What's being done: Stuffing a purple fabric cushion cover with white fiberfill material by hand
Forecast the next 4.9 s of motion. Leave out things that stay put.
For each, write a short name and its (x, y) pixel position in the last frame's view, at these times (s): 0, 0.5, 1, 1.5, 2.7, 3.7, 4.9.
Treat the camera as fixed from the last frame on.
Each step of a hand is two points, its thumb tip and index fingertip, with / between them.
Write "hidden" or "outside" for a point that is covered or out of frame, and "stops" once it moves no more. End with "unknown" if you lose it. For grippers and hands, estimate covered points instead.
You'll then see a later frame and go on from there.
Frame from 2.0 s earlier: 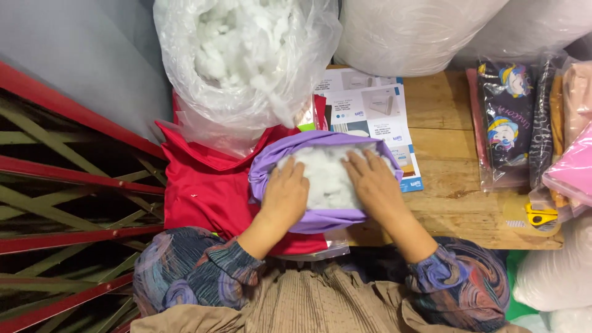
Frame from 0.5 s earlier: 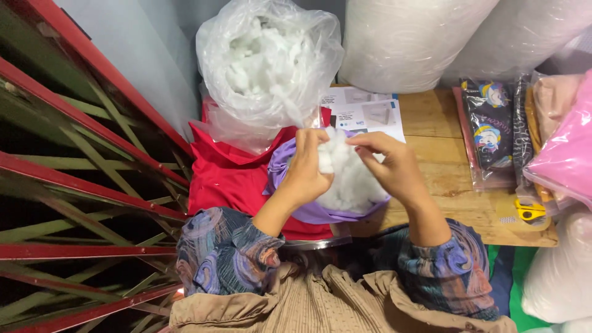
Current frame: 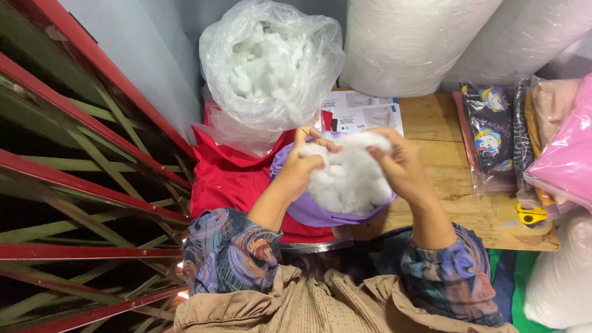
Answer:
clump of white fiberfill: (346, 148) (324, 163) (352, 160) (346, 160) (348, 144) hidden hidden
left hand: (322, 162)/(316, 136) (310, 153)/(322, 137) (338, 151)/(340, 137) (351, 177)/(346, 142) (313, 152)/(316, 138) (305, 176)/(303, 176) (327, 195)/(323, 171)
right hand: (370, 151)/(365, 138) (337, 180)/(329, 147) (367, 162)/(360, 149) (360, 164)/(356, 149) (388, 153)/(376, 141) (377, 174)/(365, 155) (334, 188)/(328, 163)

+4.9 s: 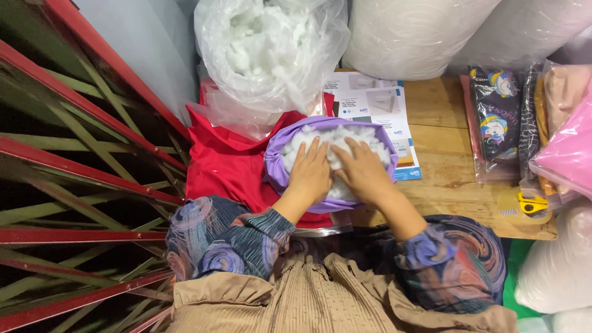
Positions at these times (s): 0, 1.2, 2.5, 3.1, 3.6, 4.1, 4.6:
purple fabric cushion cover: (330, 165) (336, 166) (332, 164) (341, 158) (346, 162) (326, 166) (328, 165)
left hand: (329, 179)/(325, 155) (379, 181)/(390, 154) (314, 155)/(316, 144) (286, 149)/(291, 139) (346, 163)/(351, 152) (313, 184)/(306, 155) (358, 169)/(347, 137)
right hand: (337, 172)/(331, 147) (404, 157)/(406, 138) (337, 156)/(337, 131) (307, 170)/(297, 157) (367, 151)/(361, 132) (345, 161)/(347, 139) (365, 158)/(360, 127)

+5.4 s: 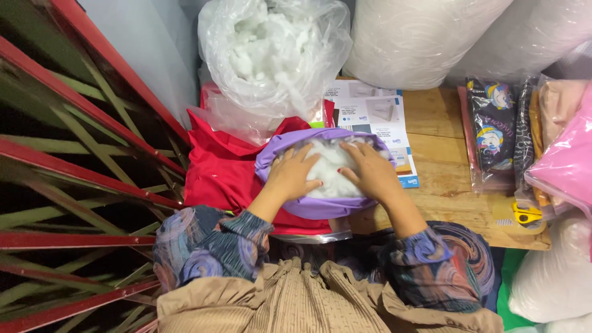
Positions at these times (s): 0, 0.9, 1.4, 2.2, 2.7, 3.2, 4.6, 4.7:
purple fabric cushion cover: (326, 173) (323, 175) (335, 170) (335, 163) (327, 168) (333, 166) stops
left hand: (318, 184)/(318, 156) (315, 197)/(306, 169) (336, 187)/(329, 156) (326, 165)/(325, 150) (328, 196)/(326, 162) (353, 187)/(349, 157) (292, 153)/(286, 136) (288, 159)/(287, 145)
right hand: (343, 171)/(342, 144) (332, 198)/(322, 161) (352, 183)/(342, 146) (352, 181)/(342, 157) (347, 202)/(332, 163) (372, 184)/(360, 158) (305, 185)/(298, 164) (298, 188)/(294, 172)

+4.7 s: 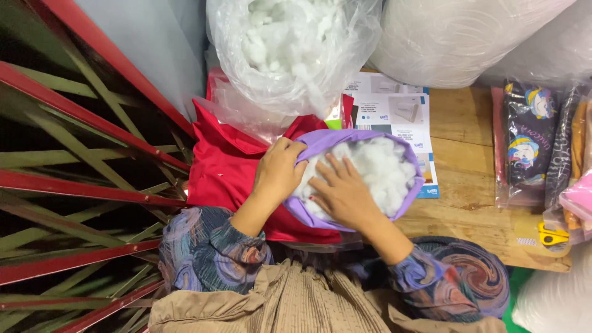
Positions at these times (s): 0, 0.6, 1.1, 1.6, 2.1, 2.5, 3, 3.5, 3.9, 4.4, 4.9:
purple fabric cushion cover: (352, 179) (352, 177) (339, 180) (348, 175) (348, 178) (353, 174) (348, 172) (355, 180) (341, 182) (353, 182) (344, 180)
left hand: (304, 165)/(304, 149) (349, 194)/(359, 168) (331, 193)/(334, 162) (377, 204)/(383, 168) (375, 201)/(373, 171) (390, 201)/(399, 168) (393, 189)/(395, 163) (362, 182)/(363, 154) (317, 191)/(309, 165) (346, 184)/(346, 159) (311, 170)/(313, 168)
right hand: (312, 197)/(309, 179) (368, 177)/(372, 149) (361, 184)/(360, 156) (376, 171)/(381, 146) (381, 171)/(376, 151) (433, 170)/(435, 155) (423, 172)/(419, 168) (389, 172)/(393, 152) (357, 188)/(363, 158) (348, 185)/(347, 153) (356, 201)/(343, 167)

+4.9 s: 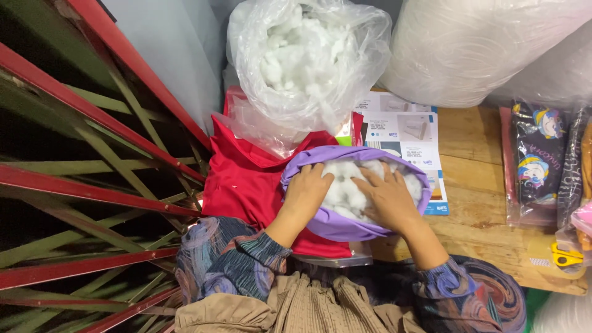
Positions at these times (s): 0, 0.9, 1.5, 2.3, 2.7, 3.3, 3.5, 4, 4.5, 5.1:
small tuft of white fiberfill: (325, 109) (315, 88) (341, 95) (413, 167) (404, 169) (392, 174) (454, 186) (379, 161) hidden hidden
left hand: (324, 182)/(326, 180) (311, 94)/(307, 73) (322, 115)/(336, 78) (360, 121)/(356, 115) (420, 186)/(422, 150) (374, 173)/(372, 161) (356, 164)/(354, 151) (373, 184)/(378, 174) (333, 189)/(332, 187) (379, 189)/(390, 163)
right hand: (367, 213)/(354, 179) (325, 106)/(326, 88) (352, 96)/(352, 80) (436, 173)/(437, 160) (405, 186)/(404, 178) (417, 188)/(425, 186) (466, 178)/(469, 176) (390, 193)/(380, 167) (370, 217)/(366, 192) (408, 186)/(404, 161)

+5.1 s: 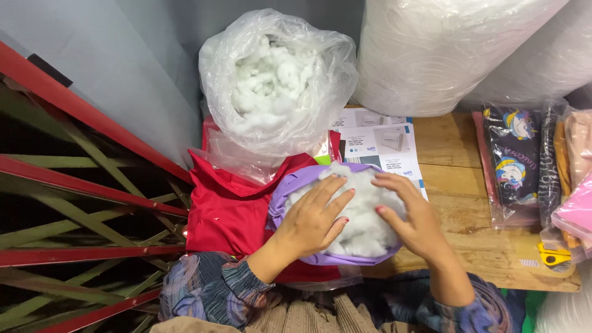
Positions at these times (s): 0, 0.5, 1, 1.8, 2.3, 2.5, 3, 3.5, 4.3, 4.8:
left hand: (347, 215)/(355, 188) (316, 227)/(312, 206) (348, 215)/(346, 184) (327, 226)/(324, 201) (336, 227)/(340, 195) (323, 231)/(324, 196) (300, 180)/(303, 169) (347, 249)/(339, 190) (341, 239)/(335, 193) (367, 241)/(377, 204)
right hand: (378, 208)/(371, 183) (346, 227)/(335, 196) (366, 217)/(354, 189) (339, 225)/(331, 195) (340, 217)/(337, 187) (332, 227)/(328, 193) (348, 222)/(345, 185) (335, 240)/(328, 212) (356, 240)/(344, 194) (403, 201)/(405, 207)

